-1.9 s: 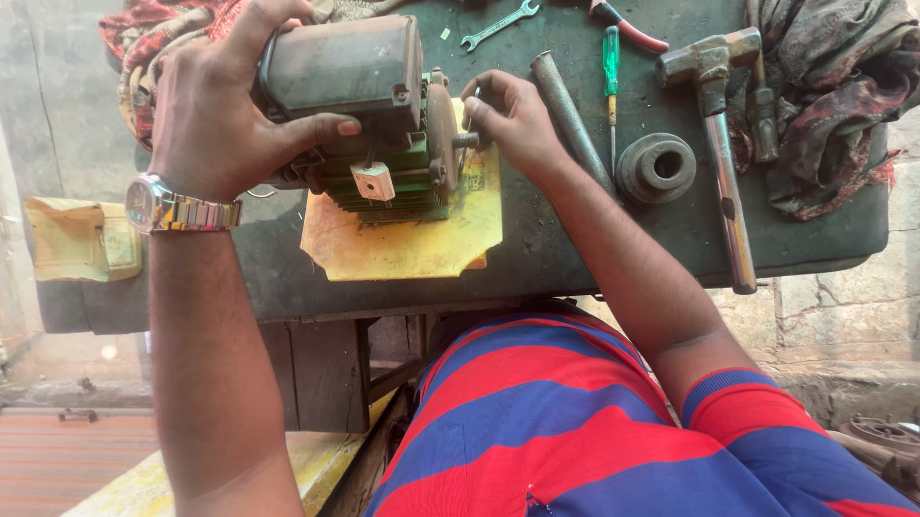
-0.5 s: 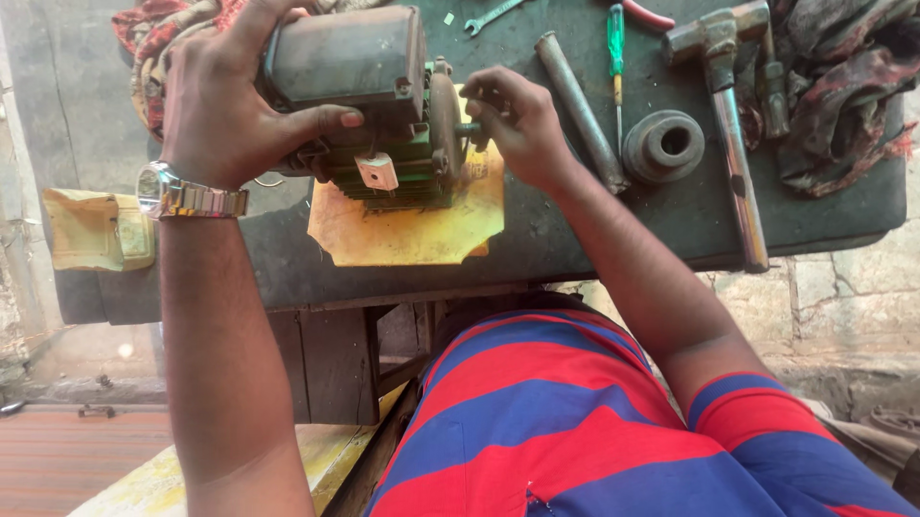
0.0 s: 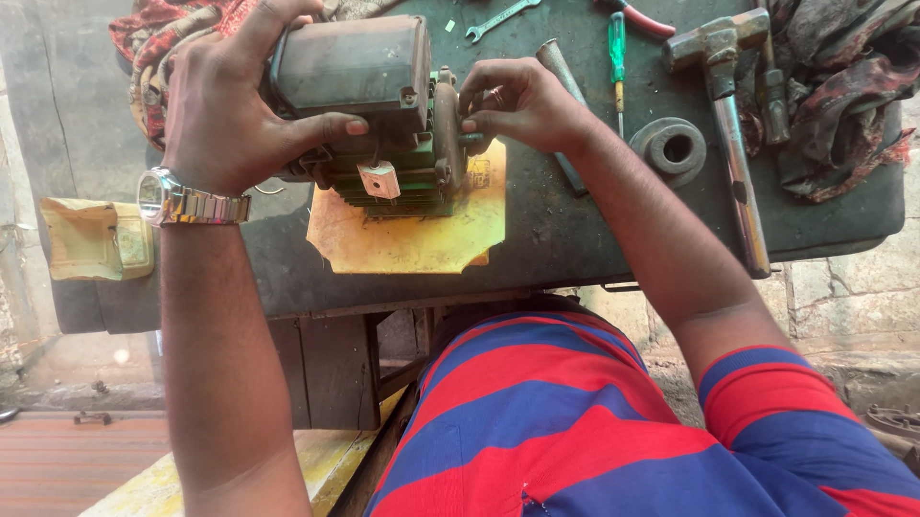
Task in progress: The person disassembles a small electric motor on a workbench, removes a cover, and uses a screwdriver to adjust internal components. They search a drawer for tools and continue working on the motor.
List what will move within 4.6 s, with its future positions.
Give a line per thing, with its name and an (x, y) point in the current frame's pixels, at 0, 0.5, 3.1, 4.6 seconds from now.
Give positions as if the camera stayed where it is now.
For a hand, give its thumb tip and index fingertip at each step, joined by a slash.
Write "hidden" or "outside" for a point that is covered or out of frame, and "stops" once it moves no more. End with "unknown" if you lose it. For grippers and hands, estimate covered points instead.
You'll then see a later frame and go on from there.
electric pump motor: (365, 118) (357, 111) hidden (385, 105)
thin metal bolt: hidden (483, 93) (524, 154) hidden
right hand: (466, 124)/(462, 109) (463, 115)/(465, 98) (554, 125)/(548, 122) (494, 114)/(488, 101)

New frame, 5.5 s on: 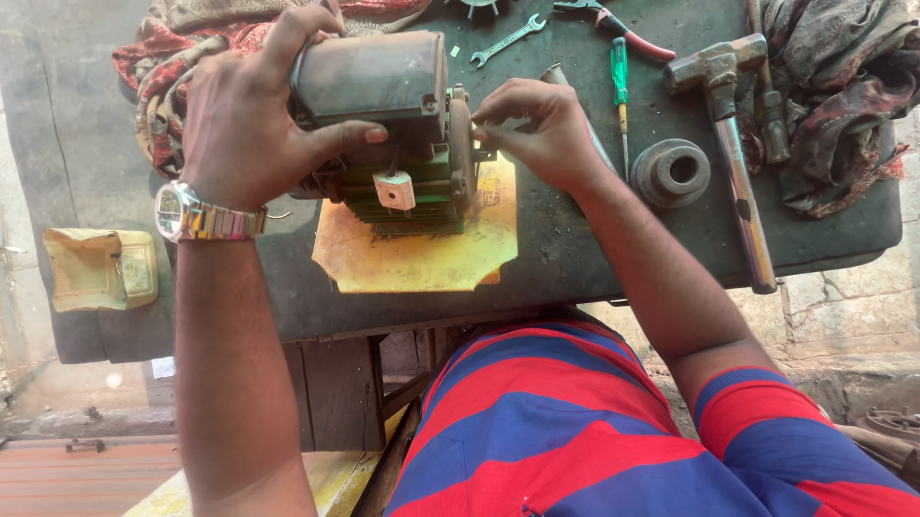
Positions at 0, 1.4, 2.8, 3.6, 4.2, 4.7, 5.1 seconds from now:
electric pump motor: (379, 132) (379, 151) (374, 140) (375, 168) (398, 206) (407, 218) (393, 212)
green-handled screwdriver: (621, 98) (621, 98) (621, 98) (621, 98) (621, 98) (626, 48) (787, 184)
thin metal bolt: hidden hidden (502, 128) (506, 154) (602, 132) hidden hidden
left hand: (379, 140)/(322, 38) (376, 177)/(313, 76) (376, 156)/(318, 66) (382, 206)/(321, 100) (427, 270)/(357, 160) (358, 268)/(308, 164) (245, 214)/(200, 155)
right hand: (480, 136)/(480, 121) (485, 129)/(491, 121) (475, 143)/(476, 127) (523, 111)/(529, 101) (597, 114)/(595, 100) (616, 60)/(637, 6) (680, 254)/(709, 239)

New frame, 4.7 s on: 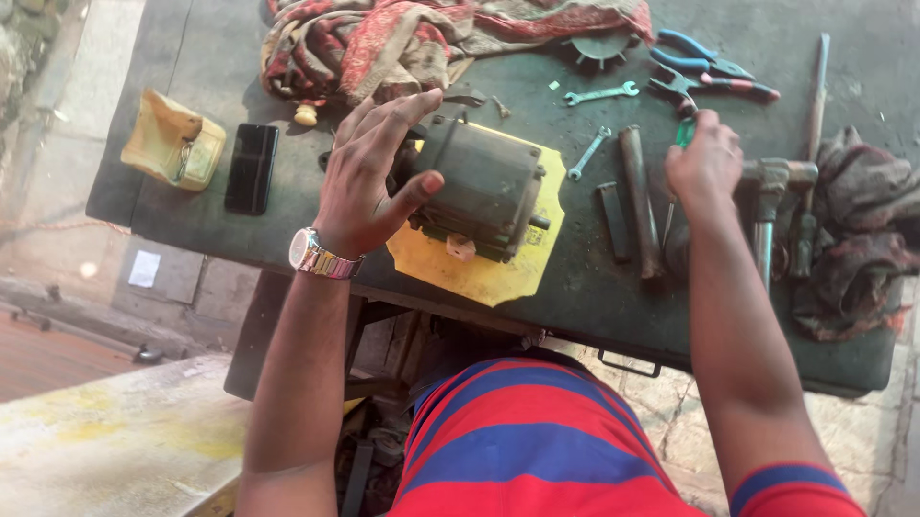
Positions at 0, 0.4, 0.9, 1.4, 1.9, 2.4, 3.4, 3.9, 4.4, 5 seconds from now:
electric pump motor: (467, 187) (440, 170) (351, 146) (394, 139) (407, 147) (426, 181) stops
green-handled screwdriver: (683, 141) (727, 202) (541, 246) (525, 137) (511, 160) (552, 163) (363, 267) (386, 267) (401, 264) (390, 260)
left hand: (440, 178)/(431, 92) (370, 108)/(353, 55) (270, 103)/(277, 76) (314, 90)/(331, 82) (296, 92)/(322, 89) (387, 202)/(375, 160) (391, 289)/(397, 304) (409, 280)/(417, 279) (424, 282)/(430, 285) (417, 278)/(437, 272)
right hand: (673, 144)/(704, 109) (695, 248)/(722, 235) (550, 244)/(564, 229) (527, 181)/(541, 172) (510, 187)/(521, 191) (531, 195)/(542, 196) (545, 195)/(540, 216) (534, 211)/(538, 213) (541, 211)/(544, 221) (537, 218)/(534, 238)

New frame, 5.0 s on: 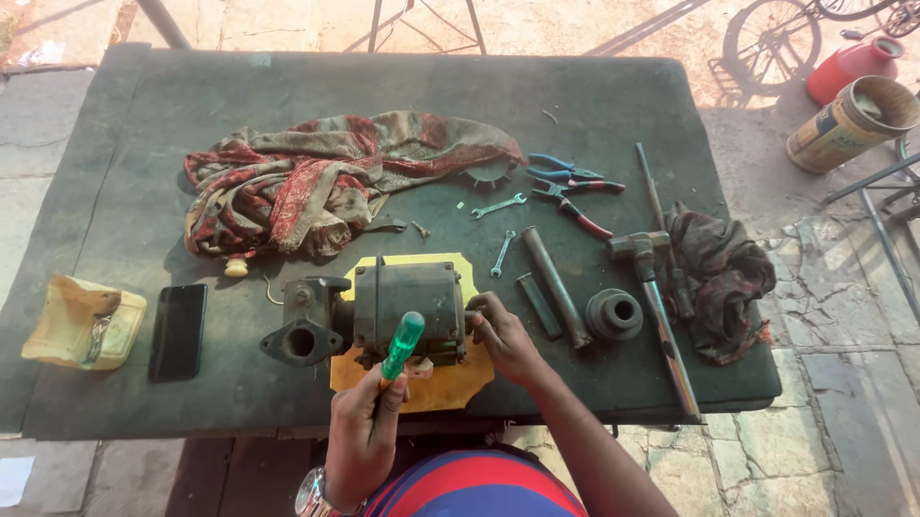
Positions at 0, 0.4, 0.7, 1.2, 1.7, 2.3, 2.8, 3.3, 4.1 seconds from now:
green-handled screwdriver: (398, 356) (398, 351) (427, 349) (634, 250) (610, 259) (616, 315) (657, 292) (552, 285) (532, 306)
left hand: (401, 379)/(415, 370) (403, 369)/(406, 377) (420, 373)/(428, 371) (455, 323)/(495, 292) (453, 316)/(487, 291) (446, 311)/(476, 292) (360, 281)/(375, 251) (328, 343)/(319, 315) outside/(526, 493)
right hand: (475, 311)/(476, 328) (486, 309)/(487, 319) (517, 292)/(503, 324) (567, 262)/(678, 204) (549, 267)/(639, 223) (537, 276)/(594, 265) (610, 254)/(619, 253) (542, 280)/(551, 280) (608, 456)/(608, 418)

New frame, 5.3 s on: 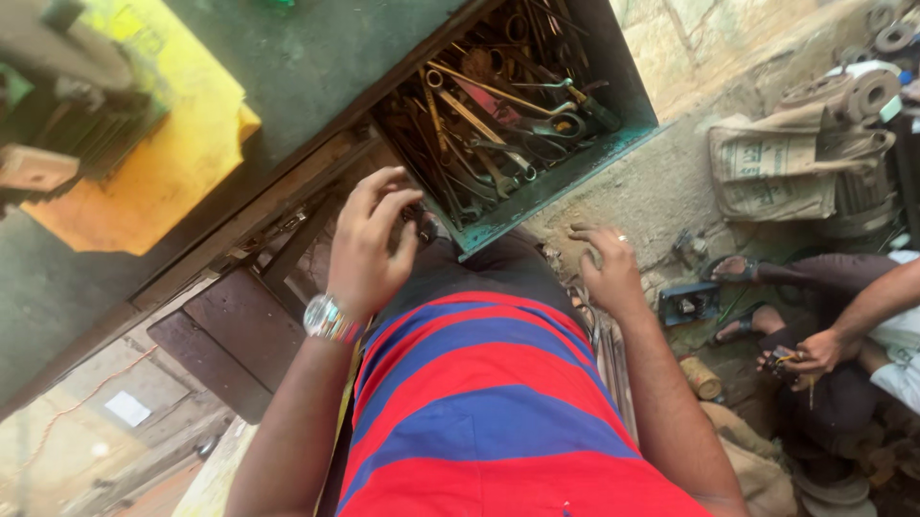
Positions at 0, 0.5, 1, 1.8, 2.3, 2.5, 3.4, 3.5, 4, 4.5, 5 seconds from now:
metal tool drawer: (515, 122) (506, 127) (506, 128) (493, 115) (556, 100) stops
tool with dull olive-green handle: (592, 109) (592, 109) (592, 109) (592, 109) (592, 109) (592, 109) (498, 135) (504, 133) (695, 143) (580, 108) (580, 108)
left hand: (410, 227)/(414, 196) (448, 224)/(446, 207) (448, 217)/(445, 205) (458, 194)/(466, 170) (545, 134)/(571, 97) (545, 155)/(561, 114) (486, 129)/(501, 85) (489, 136)/(497, 95) (501, 151)/(520, 135) (532, 188)/(547, 163) (520, 209)/(521, 199)
right hand: (585, 252)/(572, 234) (508, 225)/(501, 212) (483, 187)/(478, 175) (513, 217)/(513, 204) (575, 241)/(585, 229) (589, 256)/(598, 249) (552, 153)/(561, 120) (530, 150)/(542, 110) (702, 151)/(708, 145) (639, 160)/(653, 130) (672, 196)/(676, 180)

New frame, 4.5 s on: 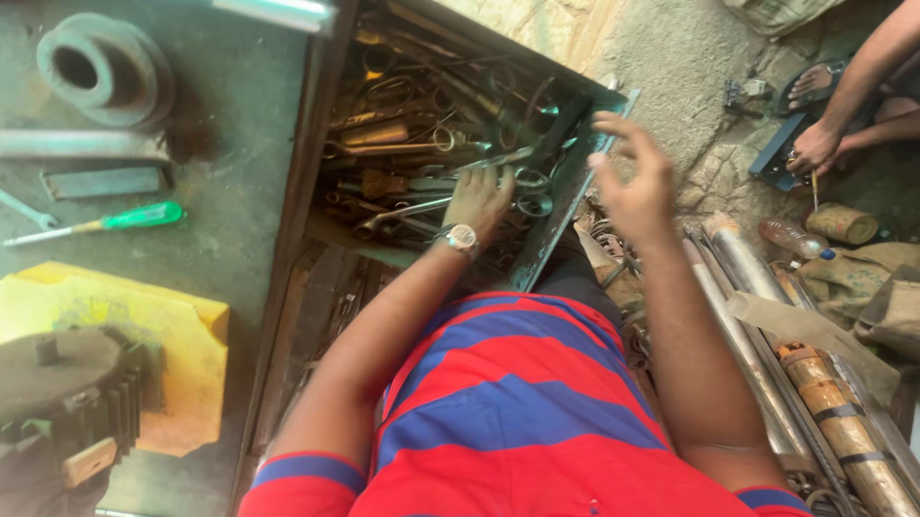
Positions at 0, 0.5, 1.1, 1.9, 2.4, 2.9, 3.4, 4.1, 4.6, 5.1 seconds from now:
small yellowish-handled tool: hidden hidden hidden hidden hidden (484, 167) (607, 159) (531, 209) (579, 197) (582, 213)
bunch of steel wrenches: (424, 208) (424, 208) (424, 208) (424, 208) (424, 208) (424, 208) (467, 218) (417, 147) (472, 161) (490, 173)
left hand: (498, 202)/(504, 168) (494, 225)/(491, 213) (499, 232)/(504, 214) (493, 244)/(494, 234) (493, 243)/(492, 235) (498, 240)/(501, 231) (498, 224)/(509, 199) (431, 176)/(435, 107) (471, 173)/(495, 130) (475, 152)/(494, 130)
right hand: (598, 162)/(603, 124) (653, 179)/(653, 160) (628, 180)/(625, 165) (513, 197)/(503, 185) (501, 199)/(498, 199) (506, 181)/(495, 162) (591, 143)/(606, 98) (533, 215)/(527, 207) (581, 199)/(574, 186) (583, 213)/(579, 202)

